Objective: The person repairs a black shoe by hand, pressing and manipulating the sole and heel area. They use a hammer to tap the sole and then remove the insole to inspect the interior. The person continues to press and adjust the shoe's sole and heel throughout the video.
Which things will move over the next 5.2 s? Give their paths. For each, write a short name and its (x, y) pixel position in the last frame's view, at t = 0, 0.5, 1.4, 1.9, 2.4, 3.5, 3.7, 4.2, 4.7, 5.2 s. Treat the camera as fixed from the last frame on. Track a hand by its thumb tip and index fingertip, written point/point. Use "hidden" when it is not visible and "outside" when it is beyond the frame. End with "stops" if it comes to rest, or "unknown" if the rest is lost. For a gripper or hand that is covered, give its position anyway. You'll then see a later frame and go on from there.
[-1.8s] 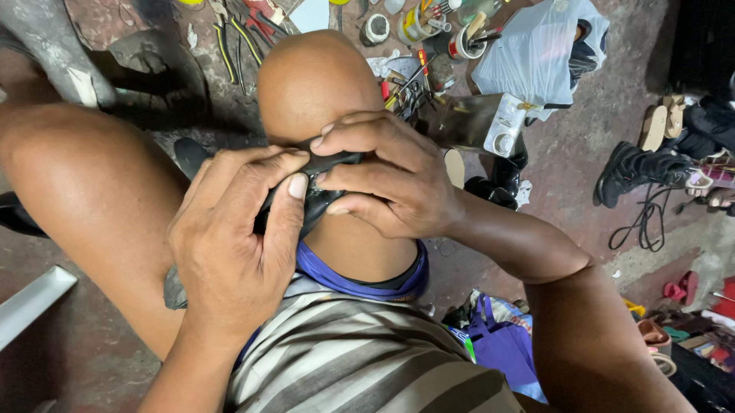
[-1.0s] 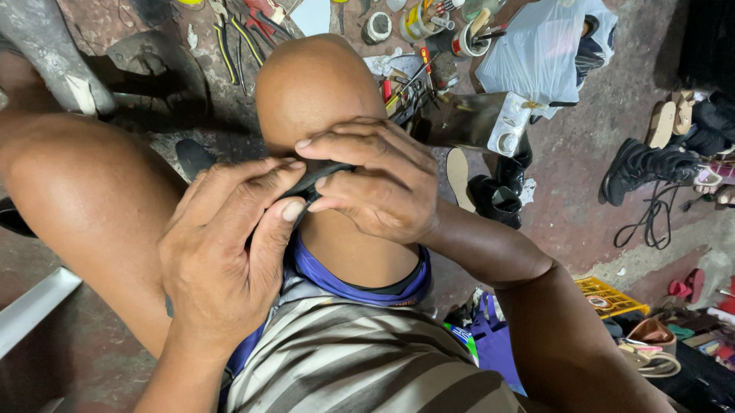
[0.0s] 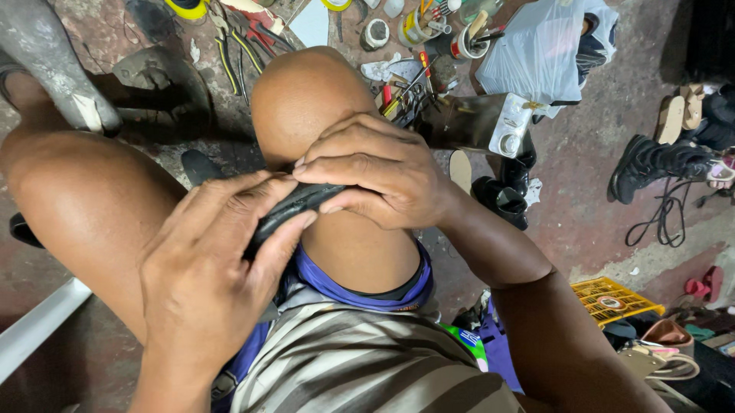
black block-heeled shoe: (285, 210) (275, 218) (261, 198) (240, 213) (234, 206) (227, 198) (221, 200) (232, 204) (231, 204) (231, 211)
left hand: (305, 217)/(280, 183) (307, 213)/(284, 190) (311, 250)/(261, 269) (307, 244)/(297, 215) (316, 251)/(317, 221) (323, 246)/(323, 234) (323, 250)/(325, 234) (300, 240)/(319, 242) (318, 237)/(320, 249) (312, 244)/(324, 242)
right hand: (321, 213)/(307, 173) (315, 211)/(308, 181) (339, 214)/(363, 189) (362, 298)/(353, 233) (341, 262)/(328, 198) (336, 242)/(321, 191) (333, 240)/(322, 199) (338, 248)/(323, 195) (332, 249)/(321, 205) (339, 258)/(309, 204)

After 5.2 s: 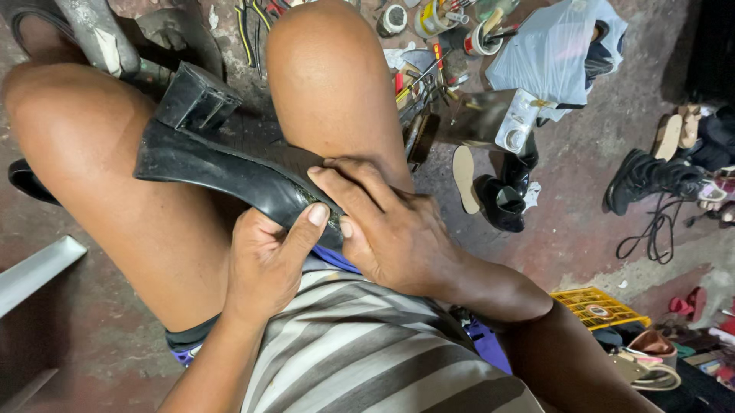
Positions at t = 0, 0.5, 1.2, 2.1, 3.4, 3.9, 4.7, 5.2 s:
black block-heeled shoe: (243, 169) (248, 171) (244, 168) (257, 184) (234, 201) (238, 205) (234, 219) (235, 221)
left hand: (320, 211)/(333, 212) (313, 220)/(324, 218) (290, 213)/(309, 195) (285, 234)/(308, 208) (307, 255)/(304, 269) (310, 271)/(310, 263) (296, 300)/(298, 287) (294, 292)/(298, 281)
right hand: (346, 228)/(322, 169) (327, 243)/(310, 172) (333, 250)/(305, 180) (324, 228)/(305, 174) (318, 252)/(296, 205) (317, 260)/(299, 216) (307, 299)/(290, 236) (304, 312)/(294, 234)

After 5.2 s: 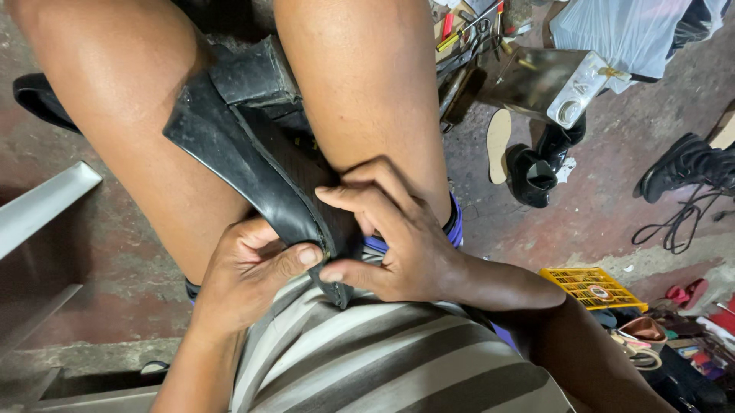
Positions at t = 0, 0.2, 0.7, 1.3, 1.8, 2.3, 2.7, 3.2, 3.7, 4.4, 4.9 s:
black block-heeled shoe: (262, 166) (262, 164) (277, 161) (263, 151) (263, 157) (262, 161) (278, 218) (209, 271) (226, 206) (213, 167) (221, 163)
left hand: (316, 252)/(321, 241) (319, 248)/(324, 242) (311, 247)/(310, 241) (313, 258)/(334, 230) (325, 255)/(339, 226) (342, 245)/(328, 234) (288, 248)/(232, 230) (163, 291)/(237, 218) (123, 149)/(170, 112) (231, 207)/(121, 94) (233, 209)/(137, 84)
right hand: (327, 276)/(325, 192) (339, 242)/(325, 185) (355, 231)/(337, 179) (359, 232)/(337, 186) (370, 239)/(332, 204) (367, 258)/(334, 211) (335, 285)/(306, 225) (248, 297)/(265, 232) (262, 215)/(258, 208) (244, 195)/(277, 191) (254, 196)/(275, 183)

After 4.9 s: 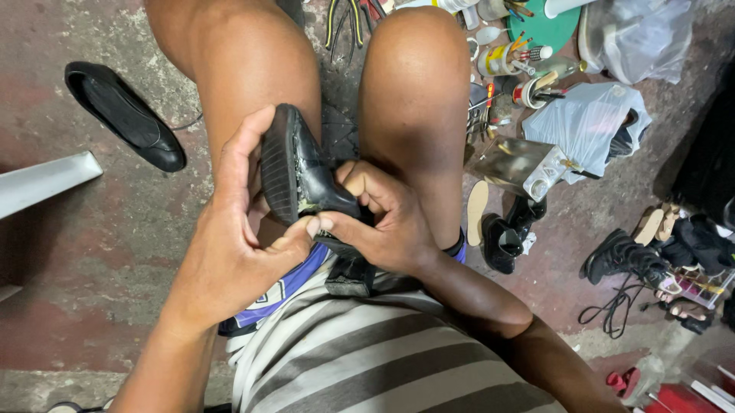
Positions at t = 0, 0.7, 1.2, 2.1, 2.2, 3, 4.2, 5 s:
black block-heeled shoe: (308, 186) (310, 180) (313, 178) (323, 167) (325, 166) (323, 161) (311, 185) (329, 197)
left hand: (314, 227)/(267, 110) (346, 222)/(272, 102) (360, 220)/(287, 97) (340, 181)/(284, 94) (344, 181)/(283, 94) (343, 175)/(283, 97) (337, 206)/(281, 105) (345, 200)/(335, 144)
right hand: (321, 219)/(344, 210) (334, 189)/(365, 199) (339, 189)/(319, 166) (356, 180)/(378, 160) (348, 175)/(378, 161) (360, 196)/(377, 158) (358, 203)/(359, 175) (365, 199)/(361, 175)

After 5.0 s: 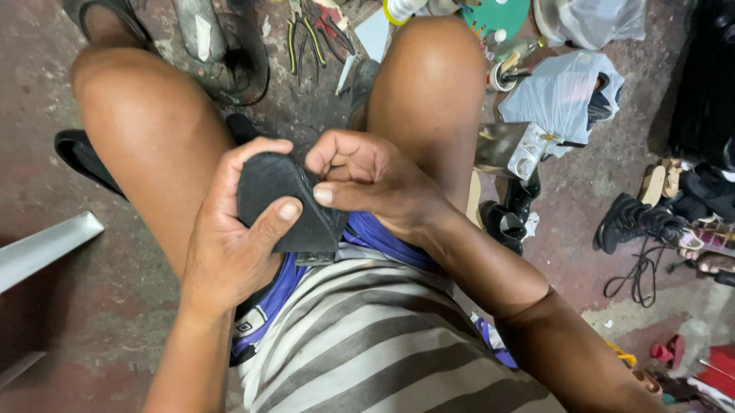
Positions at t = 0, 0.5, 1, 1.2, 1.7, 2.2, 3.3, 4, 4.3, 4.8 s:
black block-heeled shoe: (285, 201) (279, 201) (279, 189) (284, 189) (279, 194) (256, 173) (287, 187) (330, 181) (326, 179) (314, 173)
left hand: (299, 200)/(282, 151) (301, 203)/(275, 177) (282, 191)/(266, 165) (284, 191)/(275, 167) (231, 186)/(228, 148) (145, 159)/(171, 136) (246, 206)/(227, 192) (296, 236)/(259, 209) (280, 227)/(248, 213) (279, 209)/(256, 163)
right hand: (320, 196)/(314, 175) (311, 200)/(315, 191) (299, 207)/(291, 161) (297, 202)/(294, 168) (322, 210)/(321, 128) (355, 199)/(340, 153) (357, 187)/(356, 127) (391, 177)/(419, 110) (389, 174)/(422, 111) (375, 176)/(387, 119)

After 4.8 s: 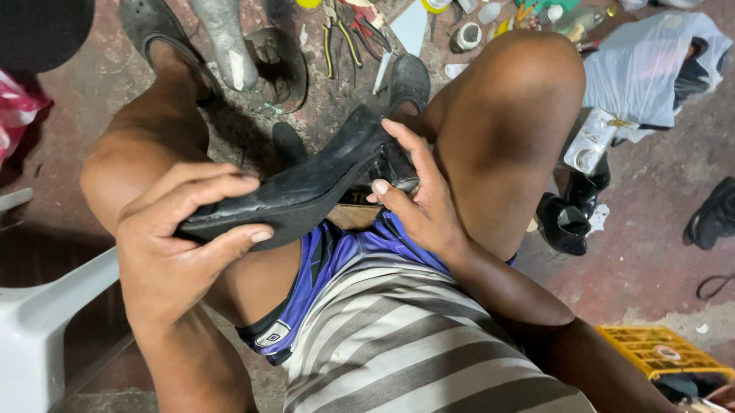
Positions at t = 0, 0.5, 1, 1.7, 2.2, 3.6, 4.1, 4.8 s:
black block-heeled shoe: (308, 189) (310, 196) (264, 138) (284, 113) (274, 107) (321, 76) (286, 94) (274, 113)
black insole: hidden hidden hidden hidden hidden (391, 160) (363, 168) (333, 181)
left hand: (266, 230)/(240, 188) (219, 253)/(210, 227) (177, 218)/(210, 158) (300, 148)/(293, 161) (304, 149)/(291, 162) (403, 223)/(440, 165) (401, 216)/(406, 184) (374, 224)/(386, 217)
right hand: (378, 186)/(389, 125) (372, 216)/(407, 149) (367, 198)/(387, 130) (359, 169)/(363, 139) (363, 167)/(356, 138) (446, 165)/(396, 144) (430, 173)/(386, 134) (422, 172)/(372, 156)

